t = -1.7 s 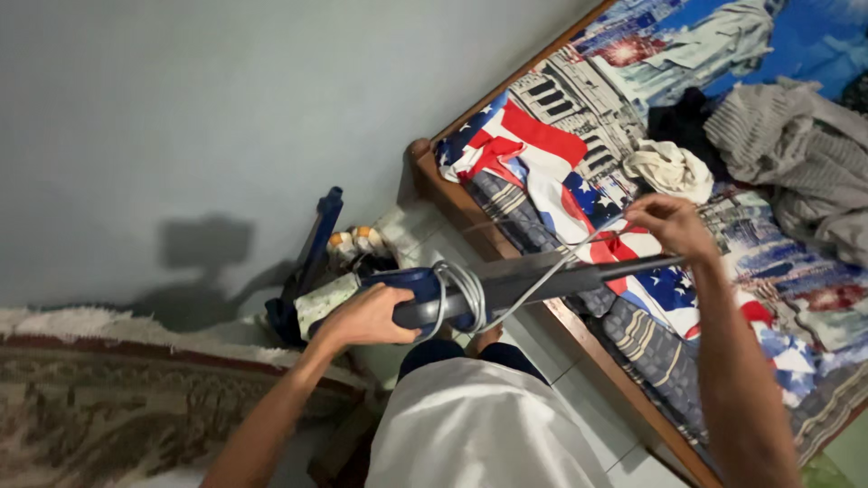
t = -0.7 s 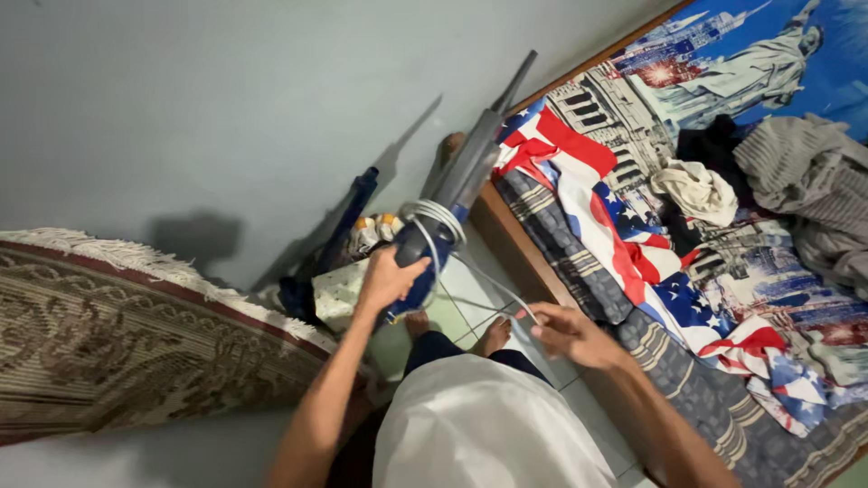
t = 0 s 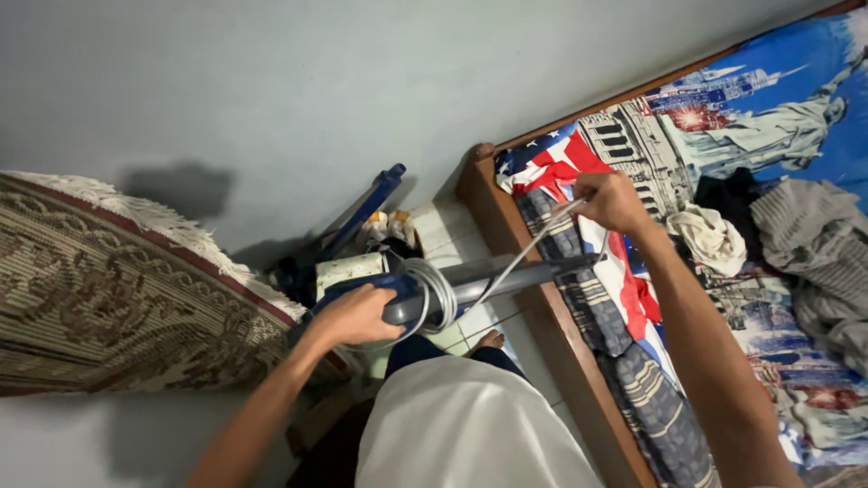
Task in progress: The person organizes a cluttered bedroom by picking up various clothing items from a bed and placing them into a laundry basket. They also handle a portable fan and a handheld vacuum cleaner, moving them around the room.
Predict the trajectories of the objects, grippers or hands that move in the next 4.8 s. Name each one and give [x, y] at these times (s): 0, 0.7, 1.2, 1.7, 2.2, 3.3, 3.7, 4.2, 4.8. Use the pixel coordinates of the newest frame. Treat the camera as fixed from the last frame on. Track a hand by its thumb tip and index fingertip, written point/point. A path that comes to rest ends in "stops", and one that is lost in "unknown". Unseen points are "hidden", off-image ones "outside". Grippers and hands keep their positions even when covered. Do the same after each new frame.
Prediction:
blue and gray corded handheld vacuum cleaner: [441, 291] [508, 308] [533, 212] [561, 180] [736, 283] [664, 281] [625, 262] [656, 314] [683, 192]
left hand: [403, 330]/[392, 307] [453, 346]/[447, 320] [507, 255]/[496, 253] [529, 223]/[514, 223] [642, 295]/[627, 277] [622, 238]/[629, 226] [594, 223]/[616, 207] [617, 266]/[617, 255] [641, 194]/[624, 189]
right hand: [562, 210]/[579, 198] [639, 260]/[636, 258] [523, 313]/[530, 323] [629, 367]/[630, 365] outside [774, 387]/[789, 412] [761, 397]/[759, 397] [614, 287]/[610, 285] [611, 339]/[601, 340]

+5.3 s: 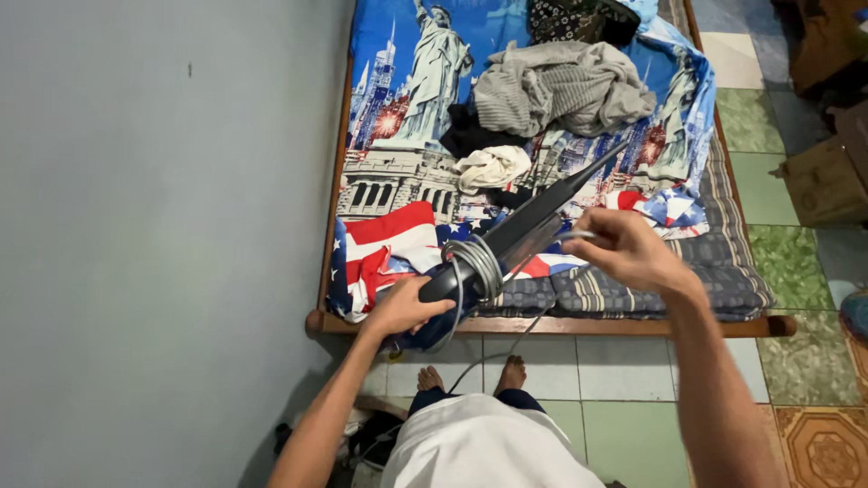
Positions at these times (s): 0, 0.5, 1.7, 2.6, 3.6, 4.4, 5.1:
blue and gray corded handheld vacuum cleaner: [486, 258] [502, 272] [542, 331] [484, 285] [509, 307] [563, 324] [469, 265]
left hand: [451, 306]/[438, 303] [462, 320]/[448, 313] [486, 380]/[473, 355] [452, 326]/[439, 314] [461, 357]/[450, 338] [506, 378]/[494, 347] [448, 310]/[434, 307]
right hand: [565, 246]/[582, 249] [645, 222]/[677, 215] [616, 277]/[617, 281] [606, 311]/[610, 305] [639, 230]/[634, 226] [548, 272]/[542, 277] [583, 346]/[584, 343]

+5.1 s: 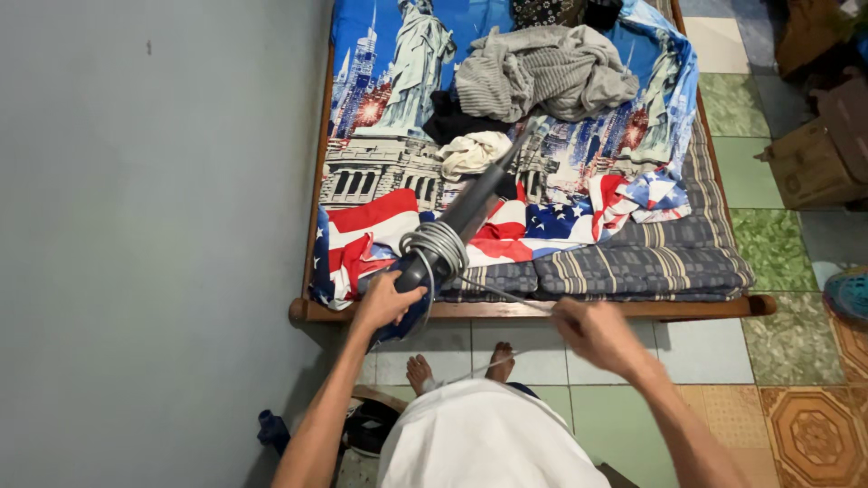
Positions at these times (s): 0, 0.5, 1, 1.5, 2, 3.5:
blue and gray corded handheld vacuum cleaner: [442, 244] [470, 275] [474, 319] [490, 338] [487, 331] [441, 301]
left hand: [423, 290]/[410, 288] [440, 324]/[429, 318] [431, 356]/[424, 330] [428, 383]/[421, 362] [437, 372]/[426, 359] [463, 345]/[447, 353]
right hand: [554, 320]/[555, 317] [551, 258]/[559, 243] [600, 152]/[609, 144] [582, 255]/[574, 259] [556, 321]/[559, 335] [457, 344]/[448, 328]

